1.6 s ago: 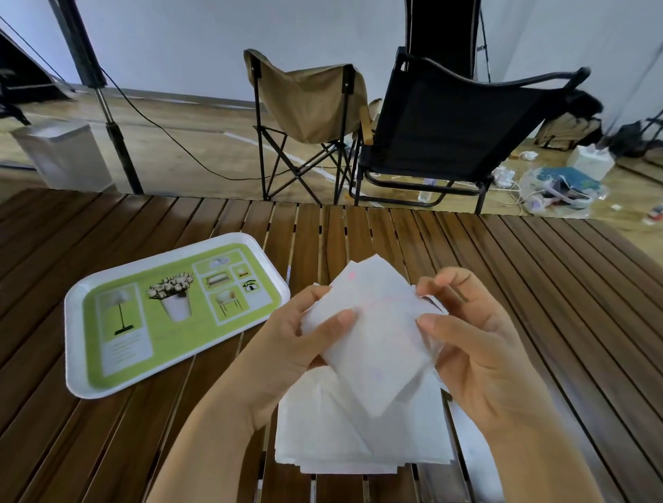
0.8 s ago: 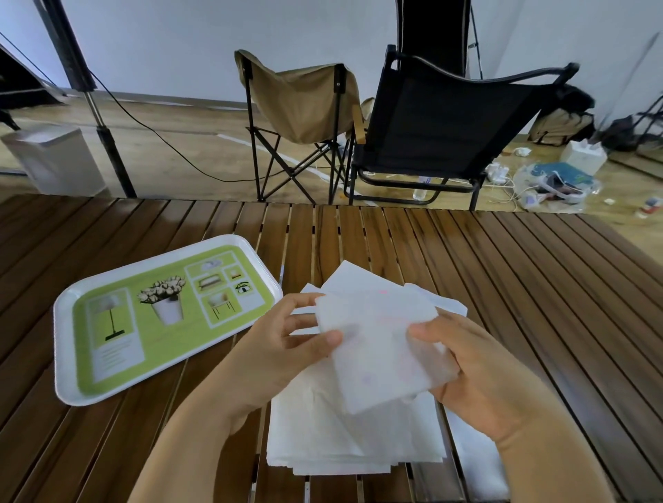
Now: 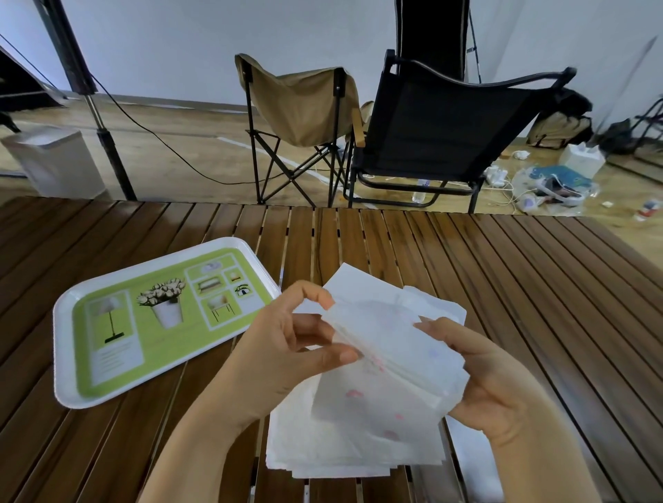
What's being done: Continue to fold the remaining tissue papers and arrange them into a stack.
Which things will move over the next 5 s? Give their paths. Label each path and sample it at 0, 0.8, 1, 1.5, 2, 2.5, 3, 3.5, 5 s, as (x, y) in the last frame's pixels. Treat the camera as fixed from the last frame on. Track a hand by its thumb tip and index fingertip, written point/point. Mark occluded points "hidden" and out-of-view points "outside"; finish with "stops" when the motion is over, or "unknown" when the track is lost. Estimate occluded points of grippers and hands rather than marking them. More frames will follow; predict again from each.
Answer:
pink-printed tissue: (385, 371) (355, 369) (352, 367) (351, 331) (338, 340) (353, 337) (352, 335) (368, 351) (346, 400)
left hand: (359, 361)/(342, 311) (355, 341)/(352, 316) (360, 329)/(341, 323) (337, 293)/(330, 297) (323, 288)/(312, 293) (305, 298)/(300, 325) (305, 303)/(336, 309) (323, 315)/(335, 344) (295, 346)/(313, 353)
right hand: (425, 343)/(406, 327) (383, 362)/(370, 346) (381, 359)/(368, 348) (387, 354)/(366, 319) (366, 366)/(357, 306) (401, 327)/(386, 312) (401, 329)/(385, 313) (394, 320)/(376, 313) (383, 355)/(385, 363)

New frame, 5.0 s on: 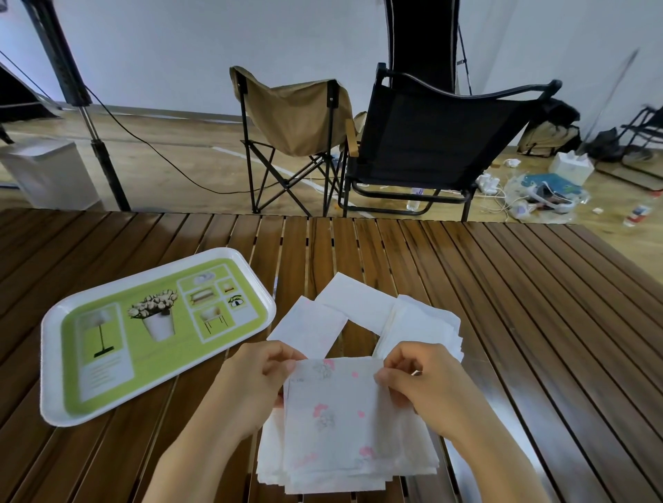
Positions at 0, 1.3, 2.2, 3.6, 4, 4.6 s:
small white folded tissue: (309, 328) (314, 329) (309, 339) (393, 416) (351, 443) (351, 439)
large creased white tissue: (450, 323) (450, 323) (450, 323) (450, 323) (450, 323) (430, 338)
left hand: (288, 359)/(306, 366) (298, 333)/(285, 328) (299, 357)/(300, 314) (286, 342)/(337, 364) (311, 396)/(309, 397) (314, 388)/(294, 404)
right hand: (377, 367)/(379, 375) (417, 369)/(432, 370) (458, 344)/(458, 337) (409, 364)/(383, 348) (379, 394)/(381, 396) (403, 359)/(413, 361)

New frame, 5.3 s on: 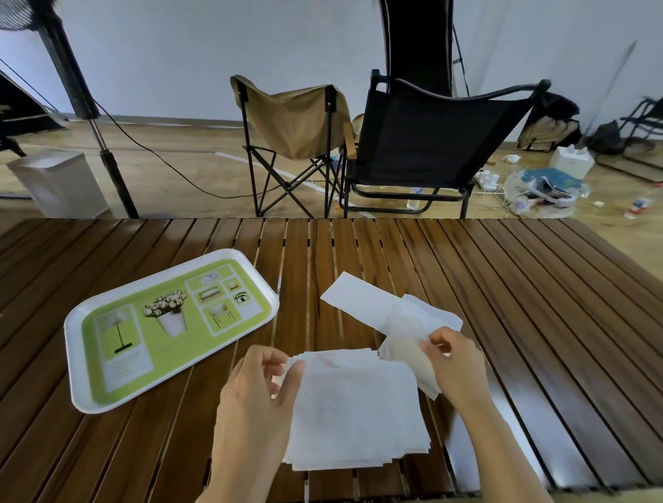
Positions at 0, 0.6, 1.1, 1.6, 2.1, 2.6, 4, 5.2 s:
large creased white tissue: (417, 340) (363, 321) (359, 386) (351, 402) (342, 376) (350, 377) (405, 384) (405, 384)
white square tissue: hidden hidden (425, 335) (425, 335) (425, 335) (426, 339) (424, 308) (342, 374)
second pink-printed tissue: hidden hidden hidden hidden hidden hidden (427, 363) (426, 339)
stack of white tissues: (354, 413) (354, 413) (354, 413) (354, 413) (342, 393) (349, 389) stops
left hand: (301, 355)/(286, 356) (350, 340)/(334, 321) (334, 377)/(326, 363) (327, 385)/(284, 363) (323, 364)/(274, 365) (317, 361)/(273, 357) (304, 318)/(294, 308) (306, 343)/(281, 335)
right hand: (424, 340)/(424, 346) (443, 310)/(420, 311) (383, 388)/(379, 368) (381, 386)/(393, 382) (376, 360)/(395, 359) (424, 340)/(447, 346) (444, 296)/(443, 294) (420, 358)/(456, 359)

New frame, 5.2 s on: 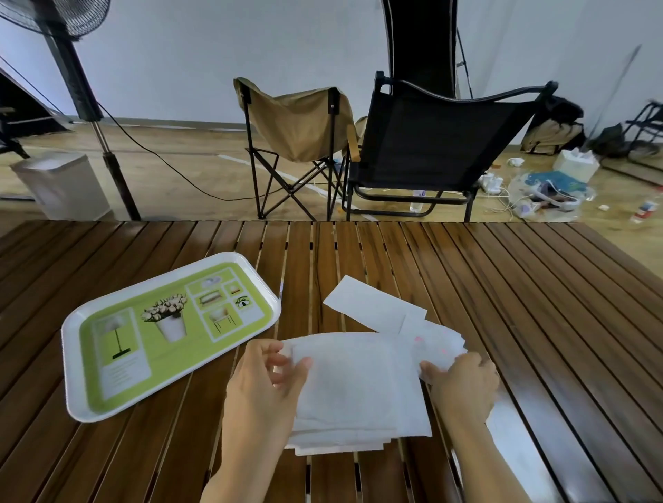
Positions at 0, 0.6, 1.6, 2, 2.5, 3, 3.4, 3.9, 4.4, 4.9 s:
second pink-printed tissue: (432, 346) (423, 304) (355, 391) (357, 397) (357, 397) (357, 397) hidden hidden hidden hidden
long rectangular white tissue: (373, 307) (373, 307) (373, 307) (372, 308) (367, 302) (326, 327) (332, 390) (333, 376) (339, 381) hidden
stack of white tissues: (354, 396) (354, 396) (354, 396) (354, 396) (354, 396) (354, 396) (343, 398) (339, 391) (347, 400) (350, 388)
left hand: (309, 351)/(283, 342) (313, 332)/(316, 327) (326, 360)/(303, 341) (306, 347)/(290, 339) (279, 344)/(281, 338) (310, 348)/(301, 337) (293, 374)/(293, 409) (324, 361)/(286, 383) (327, 374)/(297, 411) (310, 359)/(298, 358)
right hand: (426, 365)/(463, 367) (422, 316)/(425, 283) (373, 378)/(390, 368) (407, 314)/(422, 321) (402, 314)/(406, 311) (391, 326)/(387, 303) (379, 372)/(386, 370) (370, 371)/(394, 379) (370, 374)/(380, 382) (384, 377)/(370, 367)

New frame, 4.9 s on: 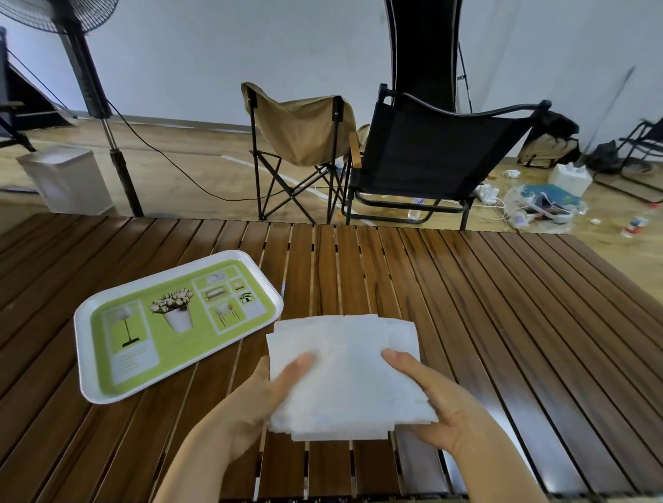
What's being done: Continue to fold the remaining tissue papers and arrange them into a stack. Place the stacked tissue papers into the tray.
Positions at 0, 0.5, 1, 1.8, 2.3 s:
stack of white tissues: (349, 376) (337, 395) (206, 306) (237, 331) (342, 348)
green and white tray: (176, 322) (176, 322) (176, 322) (230, 346) (334, 383)
left hand: (314, 348)/(300, 350) (281, 351)/(294, 348) (178, 303)/(170, 299) (198, 327)/(184, 333) (308, 337)/(277, 330)
right hand: (380, 366)/(367, 360) (376, 375)/(369, 378) (235, 271)/(258, 284) (274, 311)/(280, 319) (390, 338)/(385, 358)

